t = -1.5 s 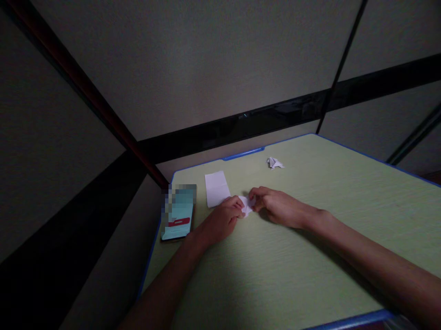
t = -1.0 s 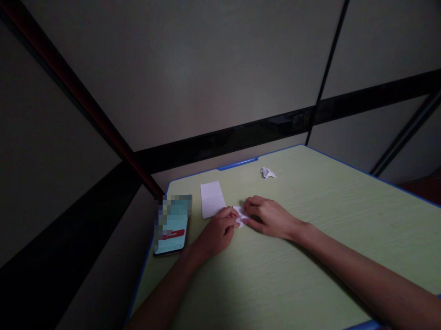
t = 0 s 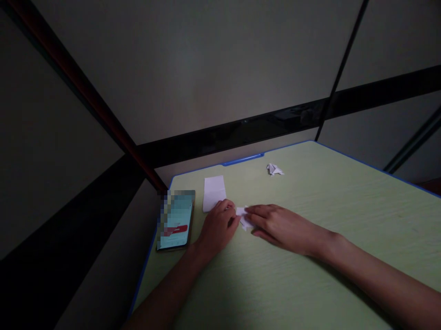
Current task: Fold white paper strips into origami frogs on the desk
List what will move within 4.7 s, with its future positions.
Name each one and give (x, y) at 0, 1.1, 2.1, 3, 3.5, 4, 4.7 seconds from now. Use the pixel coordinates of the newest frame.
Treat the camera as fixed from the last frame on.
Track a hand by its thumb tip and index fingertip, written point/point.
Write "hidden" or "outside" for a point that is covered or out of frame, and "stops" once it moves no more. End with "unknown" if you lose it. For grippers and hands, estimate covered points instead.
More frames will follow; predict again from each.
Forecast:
left hand: (237, 218)/(237, 224) (234, 220)/(234, 214) (240, 218)/(244, 225) (243, 222)/(250, 222) (245, 222)/(249, 223) (239, 220)/(244, 221) (239, 220)/(243, 222)

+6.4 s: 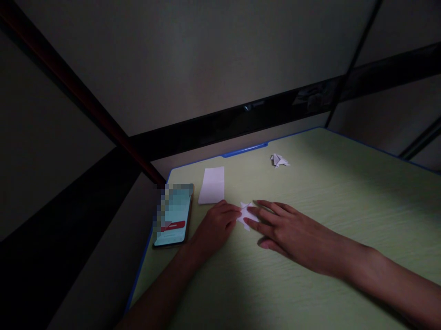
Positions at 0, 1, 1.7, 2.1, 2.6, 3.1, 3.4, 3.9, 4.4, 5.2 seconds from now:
white origami paper frog: (247, 214) (247, 214) (255, 218) (253, 208) (254, 210) stops
left hand: (237, 217)/(245, 216) (236, 218)/(244, 218) (244, 223)/(250, 224) (242, 205)/(245, 211) (245, 209)/(246, 217) (249, 210)/(249, 219) (250, 210)/(248, 219) (250, 212)/(247, 219) stops
right hand: (260, 242)/(246, 222) (261, 246)/(246, 222) (255, 214)/(249, 202) (254, 206)/(256, 195) (251, 207)/(251, 196) (249, 216)/(251, 200) (247, 214)/(252, 204) (251, 200)/(256, 209) (253, 200)/(257, 208) (247, 207)/(255, 208)

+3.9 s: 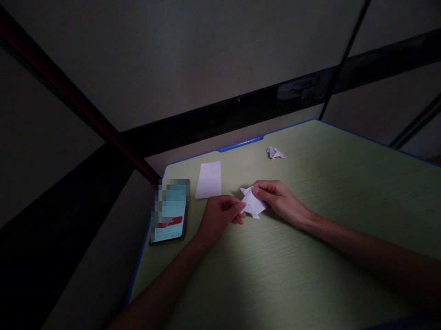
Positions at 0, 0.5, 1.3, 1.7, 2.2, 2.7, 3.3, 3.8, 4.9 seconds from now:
white origami paper frog: (252, 203) (253, 204) (253, 203) (253, 204) (252, 205) (253, 202) (249, 198) (246, 193) (244, 201)
left hand: (247, 204)/(245, 210) (248, 206)/(245, 211) (248, 206)/(246, 211) (249, 206)/(247, 212) (247, 204)/(246, 213) (245, 201)/(238, 213) (245, 202)/(243, 213) (245, 200)/(236, 198) (241, 193)/(241, 203)
right hand: (249, 192)/(254, 201) (250, 191)/(255, 199) (245, 199)/(253, 200) (246, 200)/(251, 205) (247, 198)/(252, 205) (246, 193)/(255, 201) (244, 201)/(247, 194) (246, 203)/(253, 193) (245, 198)/(252, 202)

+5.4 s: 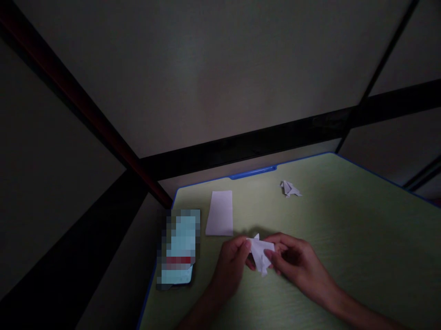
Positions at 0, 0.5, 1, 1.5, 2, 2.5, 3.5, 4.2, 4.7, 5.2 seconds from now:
white origami paper frog: (260, 253) (259, 256) (259, 257) (259, 257) (260, 259) (258, 257) (259, 265) (259, 266) (260, 265) (262, 273)
left hand: (254, 240)/(257, 256) (251, 241)/(259, 256) (252, 243)/(256, 257) (251, 242)/(255, 258) (255, 242)/(255, 260) (252, 241)/(250, 261) (258, 247)/(253, 268) (258, 248)/(255, 267) (264, 258)/(256, 268) (264, 254)/(258, 276)
right hand: (263, 252)/(262, 254) (266, 257)/(255, 254) (267, 261)/(260, 263) (267, 260)/(277, 278) (268, 263)/(278, 283) (267, 262)/(278, 281) (266, 268)/(269, 269) (259, 267)/(268, 274) (260, 262)/(268, 273) (259, 267)/(267, 283)

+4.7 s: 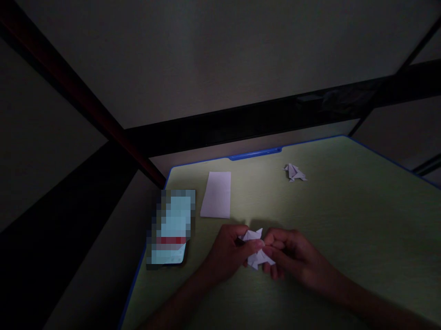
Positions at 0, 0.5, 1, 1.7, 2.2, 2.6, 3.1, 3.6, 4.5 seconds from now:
white origami paper frog: (258, 250) (259, 258) (265, 238) (265, 222) (269, 224) (273, 225) (272, 228) (275, 218) (276, 215)
left hand: (263, 243)/(253, 253) (263, 239)/(255, 260) (270, 220)/(259, 240) (267, 204)/(259, 225) (266, 204)/(262, 223) (270, 208)/(261, 228) (268, 211)/(258, 221) (266, 204)/(264, 215) (265, 206)/(266, 217)
right hand: (259, 249)/(266, 259) (257, 252)/(264, 269) (267, 230)/(271, 247) (269, 223)/(276, 235) (273, 223)/(282, 239) (265, 235)/(279, 241) (268, 238)/(280, 245) (270, 224)/(278, 230) (273, 220)/(278, 228)

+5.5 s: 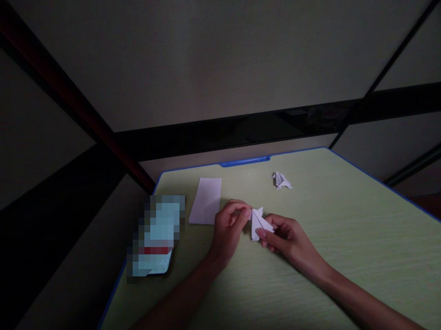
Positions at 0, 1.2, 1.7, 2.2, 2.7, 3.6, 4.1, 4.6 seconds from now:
white origami paper frog: (260, 225) (254, 213) (288, 197) (293, 196) (305, 186) (296, 181) stops
left hand: (249, 210)/(252, 212) (238, 205)/(239, 207) (238, 209)/(239, 206) (241, 211)/(242, 208) (242, 211)/(243, 211) (241, 228)/(249, 223) (197, 220)/(203, 216) (191, 217)/(202, 214)
right hand: (256, 232)/(263, 238) (267, 214)/(269, 224) (303, 200)/(303, 206) (294, 202)/(297, 200) (307, 195)/(308, 187) (271, 229)/(270, 234) stops

